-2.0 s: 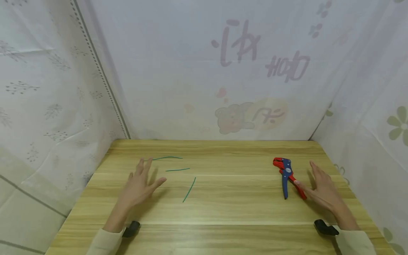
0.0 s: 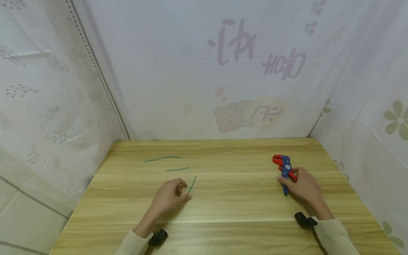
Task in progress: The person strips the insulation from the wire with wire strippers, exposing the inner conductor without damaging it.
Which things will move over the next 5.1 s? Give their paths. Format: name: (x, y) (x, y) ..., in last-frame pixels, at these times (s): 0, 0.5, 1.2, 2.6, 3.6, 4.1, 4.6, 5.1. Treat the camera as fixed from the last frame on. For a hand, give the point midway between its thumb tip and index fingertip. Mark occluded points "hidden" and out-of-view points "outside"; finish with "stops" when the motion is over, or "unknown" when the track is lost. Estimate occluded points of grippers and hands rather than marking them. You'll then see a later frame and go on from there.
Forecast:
red and blue wire stripper: (286, 168) (287, 168) (287, 169) (284, 167) (279, 167) (277, 165) (273, 165) (266, 166)
short green wire: (191, 189) (190, 188) (191, 192) (190, 186) (194, 177) (194, 175) (196, 170) (196, 169)
left hand: (184, 194) (182, 197) (180, 196) (181, 191) (185, 181) (186, 178) (188, 174) (189, 172)
right hand: (284, 175) (283, 176) (285, 177) (279, 181) (267, 174) (265, 172) (261, 172) (255, 174)

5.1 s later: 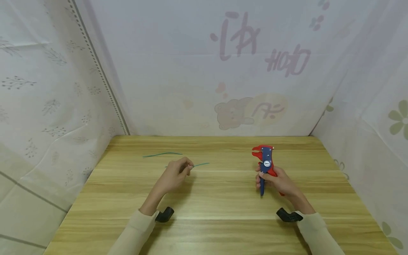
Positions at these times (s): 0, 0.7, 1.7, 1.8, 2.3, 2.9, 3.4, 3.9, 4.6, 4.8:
red and blue wire stripper: (266, 164) (258, 164) (249, 165) (248, 165) (245, 166) (244, 166) stops
short green wire: (196, 166) (198, 163) (203, 160) (204, 160) (208, 158) (212, 158) (214, 159) stops
left hand: (188, 169) (191, 166) (195, 163) (196, 163) (200, 161) (203, 161) (205, 162) stops
right hand: (254, 172) (247, 173) (237, 174) (237, 174) (233, 175) (232, 176) (231, 178) stops

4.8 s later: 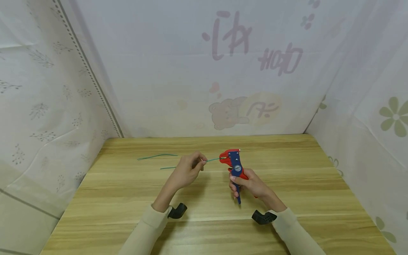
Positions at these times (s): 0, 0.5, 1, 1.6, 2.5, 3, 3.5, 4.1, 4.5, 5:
red and blue wire stripper: (237, 169) (237, 169) (235, 168) (234, 169) (237, 168) (238, 167) (241, 165) (244, 164) (246, 162) (249, 161)
short green wire: (210, 160) (210, 160) (209, 161) (207, 161) (205, 160) (202, 161) (199, 163) (193, 167) (188, 170) (182, 170)
left hand: (202, 164) (202, 164) (201, 165) (200, 164) (198, 164) (194, 165) (191, 167) (186, 170) (181, 172) (174, 174)
right hand: (226, 180) (227, 181) (224, 180) (222, 181) (224, 179) (226, 177) (228, 174) (231, 173) (233, 172) (235, 169)

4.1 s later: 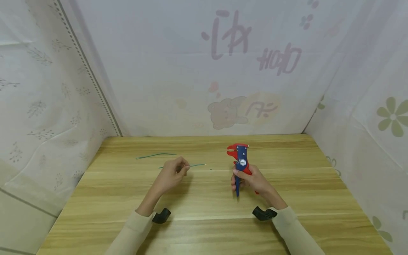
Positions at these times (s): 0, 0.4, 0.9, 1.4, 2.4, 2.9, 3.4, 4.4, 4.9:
red and blue wire stripper: (242, 163) (245, 162) (248, 161) (250, 160) (252, 161) stops
short green wire: (192, 166) (187, 169) (182, 169) (177, 172) (171, 177) (169, 178) (167, 179) (170, 180) (170, 180)
left hand: (184, 169) (179, 171) (173, 173) (167, 175) (160, 180) (159, 182) (158, 180) (166, 166) (168, 168)
right hand: (229, 172) (231, 171) (234, 169) (236, 167) (239, 168) (242, 170) unknown

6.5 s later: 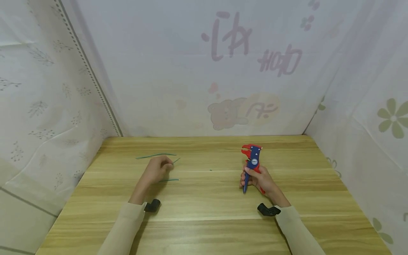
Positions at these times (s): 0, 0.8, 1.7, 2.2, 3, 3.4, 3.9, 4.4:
red and blue wire stripper: (254, 163) (253, 163) (252, 162) (250, 162) (247, 162) (245, 163) (242, 164) (239, 165)
short green wire: (174, 162) (178, 165) (183, 165) (187, 164) (192, 162) (194, 161) (198, 160) (201, 159)
left hand: (166, 166) (171, 169) (176, 168) (180, 167) (184, 165) (187, 164) (190, 163) (193, 162)
right hand: (241, 170) (240, 170) (238, 171) (237, 171) (234, 172) (232, 172) (230, 173) (227, 175)

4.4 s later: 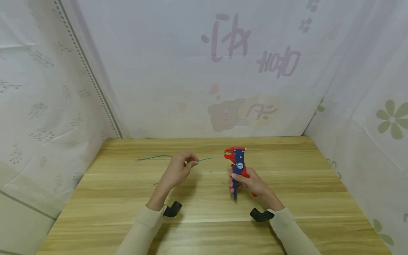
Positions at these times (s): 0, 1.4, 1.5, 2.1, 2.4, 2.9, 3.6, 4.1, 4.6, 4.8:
red and blue wire stripper: (239, 166) (234, 169) (234, 169) (233, 171) (233, 171) (234, 170) (231, 171) (233, 170) (235, 169) (236, 168)
short green wire: (201, 160) (207, 159) (207, 160) (209, 161) (209, 161) (209, 161) (208, 161) (208, 161) (206, 161) (204, 162)
right hand: (227, 177) (222, 180) (222, 180) (222, 182) (222, 182) (224, 183) (220, 183) (222, 182) stops

